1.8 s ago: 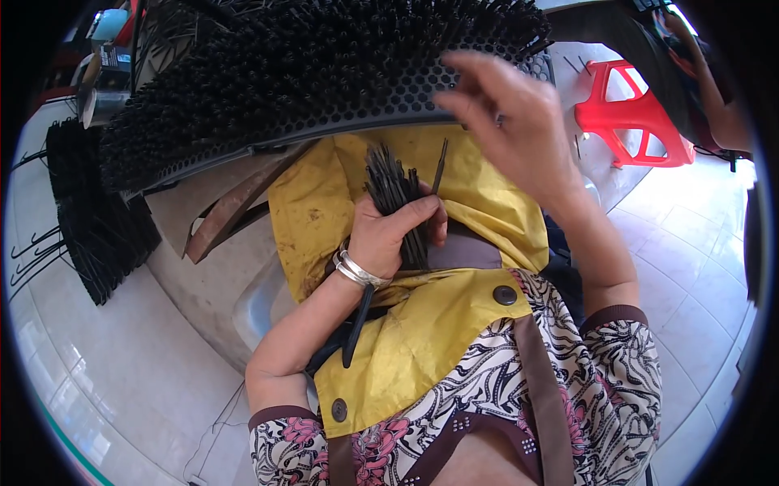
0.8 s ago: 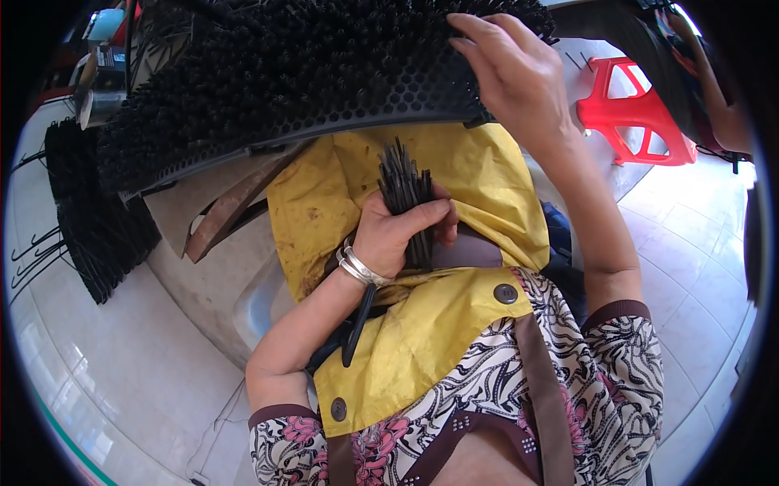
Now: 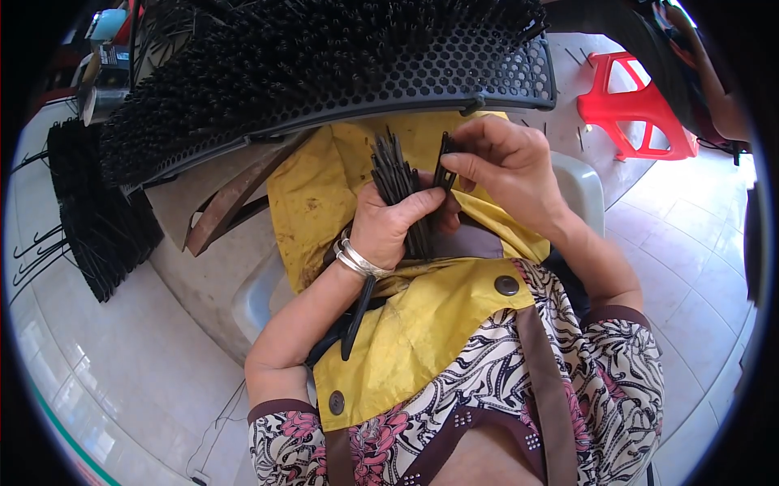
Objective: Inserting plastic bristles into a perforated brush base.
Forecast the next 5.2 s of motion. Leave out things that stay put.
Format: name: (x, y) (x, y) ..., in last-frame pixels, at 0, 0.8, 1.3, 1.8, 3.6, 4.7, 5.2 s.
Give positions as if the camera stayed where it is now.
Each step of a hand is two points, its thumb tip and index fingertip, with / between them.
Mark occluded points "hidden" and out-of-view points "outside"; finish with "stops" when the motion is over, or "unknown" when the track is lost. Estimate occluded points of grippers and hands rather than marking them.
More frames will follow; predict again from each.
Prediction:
bundle of black plastic bristles: (399, 185) (390, 190) (396, 189) (400, 189) (399, 189) (406, 198) (412, 198)
few black plastic bristles: (446, 164) (479, 143) (493, 26) (498, 32) (462, 19) hidden hidden
black plastic bristle: hidden hidden hidden hidden (431, 166) (487, 15) hidden
left hand: (438, 192)/(443, 184) (428, 190)/(430, 185) (430, 191)/(431, 188) (434, 194)/(437, 190) (432, 192)/(436, 191) (438, 214)/(446, 205) (439, 218)/(448, 210)
right hand: (450, 161)/(454, 146) (520, 105)/(520, 89) (507, 27)/(516, 10) (528, 30)/(532, 14) (460, 29)/(459, 5) (496, 35)/(509, 9) (427, 46)/(407, 17)

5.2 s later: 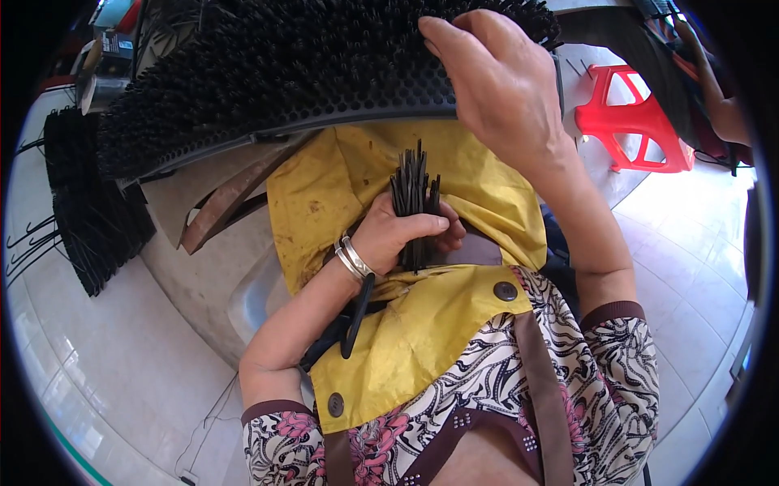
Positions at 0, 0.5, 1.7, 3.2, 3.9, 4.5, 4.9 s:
black plastic bristle: hidden hidden hidden (448, 149) (433, 60) hidden hidden
few black plastic bristles: hidden hidden hidden hidden hidden (448, 161) (521, 57)
left hand: (441, 222)/(449, 214) (445, 226)/(453, 219) (457, 217)/(454, 215) (454, 209)/(453, 206) (448, 203)/(447, 202) (446, 193)/(453, 191) (439, 196)/(447, 191)
right hand: (441, 51)/(426, 20) (444, 135)/(449, 113) (451, 177)/(462, 161) (468, 117)/(468, 98) (460, 64)/(449, 44) (467, 129)/(463, 120) (560, 49)/(561, 31)

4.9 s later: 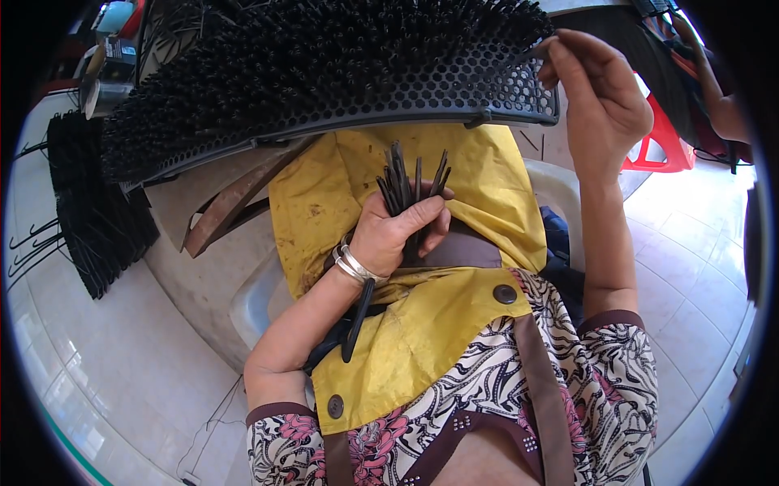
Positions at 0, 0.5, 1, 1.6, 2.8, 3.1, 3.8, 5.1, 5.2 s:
bundle of black plastic bristles: (407, 194) (397, 196) (396, 195) (393, 198) (384, 195) (384, 194) (380, 192) (413, 199) (406, 202)
few black plastic bristles: (516, 61) (518, 37) (507, 41) (439, 49) hidden hidden hidden hidden hidden
black plastic bristle: hidden hidden hidden hidden (445, 160) (453, 38) hidden hidden hidden
left hand: (437, 201)/(446, 197) (429, 200)/(434, 188) (424, 193)/(430, 186) (423, 195)/(437, 184) (411, 189)/(415, 181) (411, 188)/(415, 182) (417, 189)/(418, 181) (437, 213)/(441, 209) (432, 213)/(436, 209)
right hand: (555, 51)/(555, 34) (530, 39)/(537, 23) (515, 39)/(521, 24) (473, 70)/(463, 56) (466, 120)/(471, 114) (457, 47)/(476, 24) (426, 157)/(428, 129) outside (459, 9)/outside

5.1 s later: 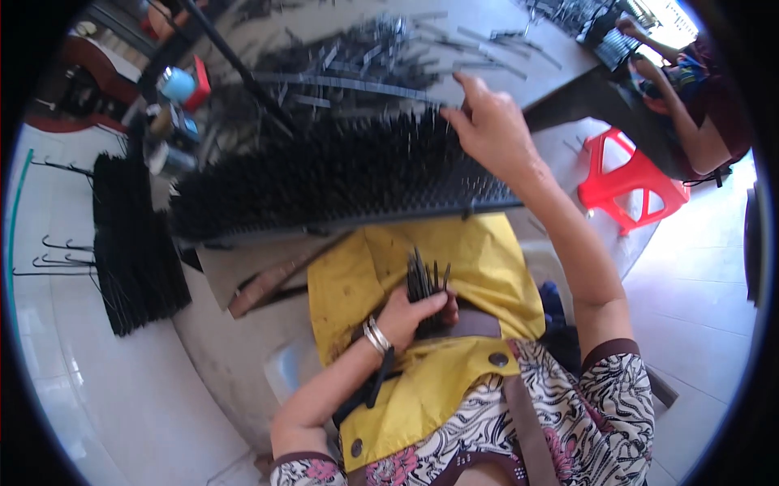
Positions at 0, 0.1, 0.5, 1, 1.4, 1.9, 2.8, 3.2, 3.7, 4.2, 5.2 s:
bundle of black plastic bristles: (425, 287) (419, 290) (407, 289) (411, 298) (406, 284) (400, 284) (394, 282) (401, 284) (402, 286) (391, 280) (416, 287)
black plastic bristle: hidden hidden hidden hidden (463, 258) (446, 142) hidden hidden hidden hidden hidden
black plastic bristle: hidden hidden hidden hidden hidden hidden (433, 249) (434, 139) hidden hidden hidden
black plastic bristle: hidden hidden hidden hidden hidden hidden hidden (417, 266) (421, 269) (434, 232) hidden
left hand: (444, 297)/(449, 294) (440, 298)/(445, 295) (430, 299)/(435, 293) (436, 312)/(440, 298) (428, 289)/(434, 279) (418, 283)/(421, 269) (415, 282)/(425, 269) (422, 285)/(430, 275) (423, 286)/(435, 278) (411, 276)/(424, 270) (438, 283)/(456, 280)
right hand: (447, 110)/(455, 80) (448, 129)/(457, 100) (433, 273)/(436, 265) (435, 286)/(434, 274) (489, 218)/(485, 208) (452, 142)/(451, 128) (444, 213)/(442, 199) (441, 139)/(445, 128) (420, 172)/(409, 157) (444, 197)/(446, 190) (427, 233)/(423, 227)

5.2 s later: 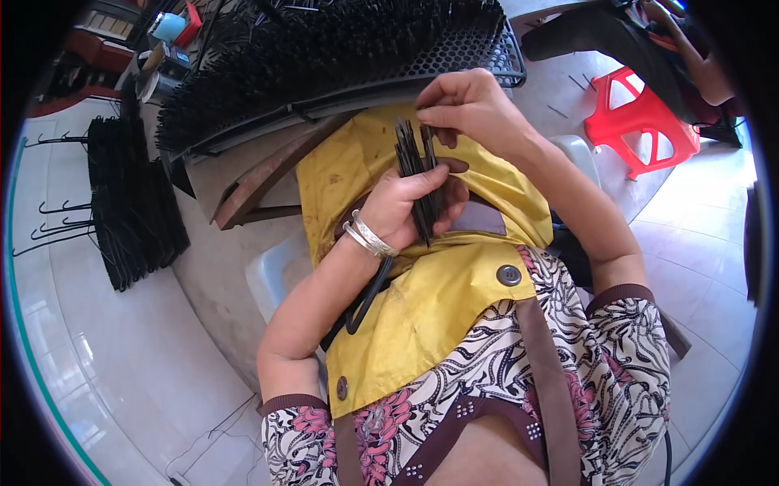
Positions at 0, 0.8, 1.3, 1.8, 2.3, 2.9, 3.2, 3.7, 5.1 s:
bundle of black plastic bristles: (413, 170) (408, 175) (406, 173) (413, 173) (416, 174) (427, 174) (413, 181) (415, 179) (431, 184)
black plastic bristle: hidden (424, 154) (441, 149) (433, 15) hidden hidden hidden hidden hidden
few black plastic bristles: hidden hidden hidden hidden hidden (447, 188) (470, 143) (470, 7) hidden
left hand: (437, 163)/(458, 166) (432, 169)/(443, 172) (429, 161)/(442, 167) (425, 167)/(431, 162) (430, 174)/(431, 163) (441, 176)/(449, 168) (428, 178)/(436, 174) (428, 179)/(435, 177) (439, 181)/(452, 186)
right hand: (423, 111)/(420, 107) (413, 58)/(393, 45) (445, 111)/(443, 106) (445, 17)/(448, 13) (418, 45)/(421, 35) (442, 159)/(444, 161) (489, 99)/(484, 99) outside (457, 38)/(460, 23)

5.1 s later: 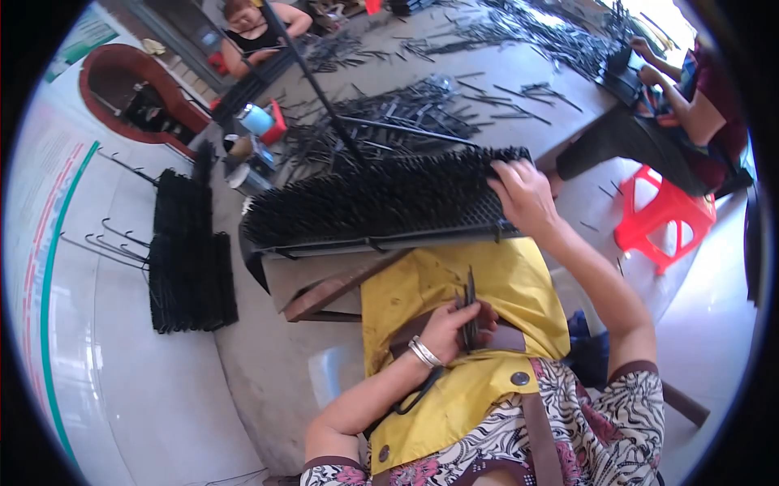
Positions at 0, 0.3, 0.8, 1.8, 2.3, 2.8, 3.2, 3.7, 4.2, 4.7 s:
bundle of black plastic bristles: (469, 310) (470, 318) (474, 326) (474, 312) (474, 309) (471, 313) (468, 315) (474, 311) (469, 317) (469, 315)
few black plastic bristles: hidden hidden hidden hidden hidden (476, 299) (483, 306) (504, 262) (519, 152) (504, 154)
right hand: (492, 188)/(495, 175) (481, 288)/(479, 274) (485, 289)/(480, 282) (502, 160)/(501, 147) (492, 195)/(488, 178) (480, 279)/(476, 274) (485, 283)/(485, 282) (523, 223)/(519, 225) (525, 142)/(523, 138) (507, 155)/(506, 149)

